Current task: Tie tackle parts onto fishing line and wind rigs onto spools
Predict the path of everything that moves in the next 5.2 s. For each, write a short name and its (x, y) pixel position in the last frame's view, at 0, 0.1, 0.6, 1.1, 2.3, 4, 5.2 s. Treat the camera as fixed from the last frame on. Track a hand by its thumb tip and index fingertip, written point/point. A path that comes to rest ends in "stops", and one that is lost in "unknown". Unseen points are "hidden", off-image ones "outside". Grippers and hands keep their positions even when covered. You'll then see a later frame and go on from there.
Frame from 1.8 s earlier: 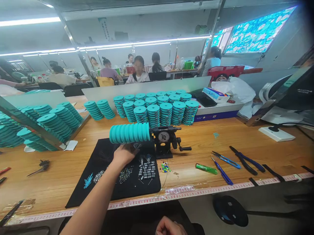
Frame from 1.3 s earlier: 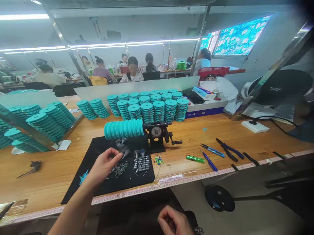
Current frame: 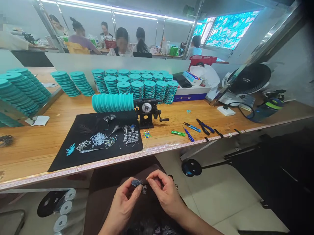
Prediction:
bundle of dark line stoppers on wire loops: (137, 184) (137, 184) (133, 192) (132, 193) (137, 195) (129, 183) (130, 191)
left hand: (143, 185)/(141, 191) (144, 185)/(142, 191) (144, 189)/(139, 198) (145, 191)/(138, 200) (156, 207)/(150, 191) (141, 188)/(139, 180) (141, 188)/(137, 198)
right hand: (149, 179)/(148, 184) (149, 180)/(148, 186) (149, 183)/(148, 186) (147, 185)/(148, 190) (149, 184)/(150, 190) (146, 180)/(145, 183) (144, 185)/(142, 188)

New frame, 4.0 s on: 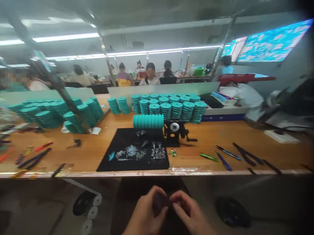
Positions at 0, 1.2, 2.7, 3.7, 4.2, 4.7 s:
bundle of dark line stoppers on wire loops: (158, 202) (159, 211) (159, 215) (133, 197) (131, 203) (130, 205)
left hand: (169, 213)/(167, 202) (170, 212)/(165, 223) (172, 216)/(169, 222) (147, 195)/(144, 199) (146, 199)/(144, 205) (145, 201)/(144, 209)

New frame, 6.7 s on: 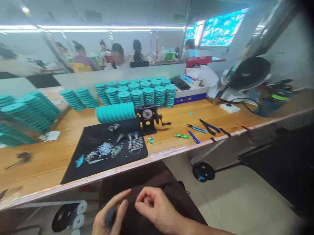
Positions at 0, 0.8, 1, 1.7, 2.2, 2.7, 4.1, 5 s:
bundle of dark line stoppers on wire loops: hidden hidden (135, 173) (131, 203) (128, 201) (129, 202) (126, 209) (119, 200)
right hand: (136, 208)/(137, 209) (142, 201)/(144, 203) (149, 178)/(149, 184) (151, 186)/(151, 192) (154, 199)/(155, 205) (155, 199)/(156, 204) (148, 192)/(148, 197) (141, 185)/(137, 181)

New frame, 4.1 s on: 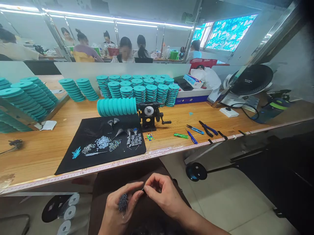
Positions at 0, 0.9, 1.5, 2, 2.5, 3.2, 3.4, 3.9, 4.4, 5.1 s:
bundle of dark line stoppers on wire loops: (123, 202) (118, 193) (129, 177) (129, 187) (129, 190) (135, 196) (132, 194) (126, 196) (111, 191) (129, 187)
left hand: (140, 193)/(142, 187) (136, 178)/(137, 180) (139, 182)/(137, 171) (139, 186)/(137, 194) (141, 187)/(138, 197) (153, 203)/(146, 201) (147, 191)/(144, 195) (143, 192)/(141, 196) (127, 189)/(127, 194) (137, 187)/(137, 193)
right hand: (145, 188)/(146, 192) (141, 180)/(137, 176) (148, 173)/(148, 178) (144, 180)/(143, 182) (142, 184)/(141, 187) (143, 186)/(144, 190) (144, 183)/(146, 188) (142, 184)/(143, 188) (155, 184)/(152, 182) (150, 178)/(150, 181)

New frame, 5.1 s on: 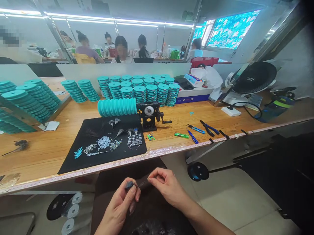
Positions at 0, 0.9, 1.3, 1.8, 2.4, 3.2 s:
bundle of dark line stoppers on wire loops: (129, 186) (131, 191) (134, 194) (130, 193) (124, 190) (132, 185)
left hand: (137, 186)/(137, 192) (141, 187)/(138, 197) (145, 190)/(140, 201) (144, 188)/(141, 195) (136, 189)/(134, 194) (139, 185)/(138, 193)
right hand: (150, 177)/(151, 181) (144, 185)/(143, 188) (141, 192)/(142, 194) (143, 179)/(145, 184) (149, 187)/(147, 187) (152, 173)/(152, 176)

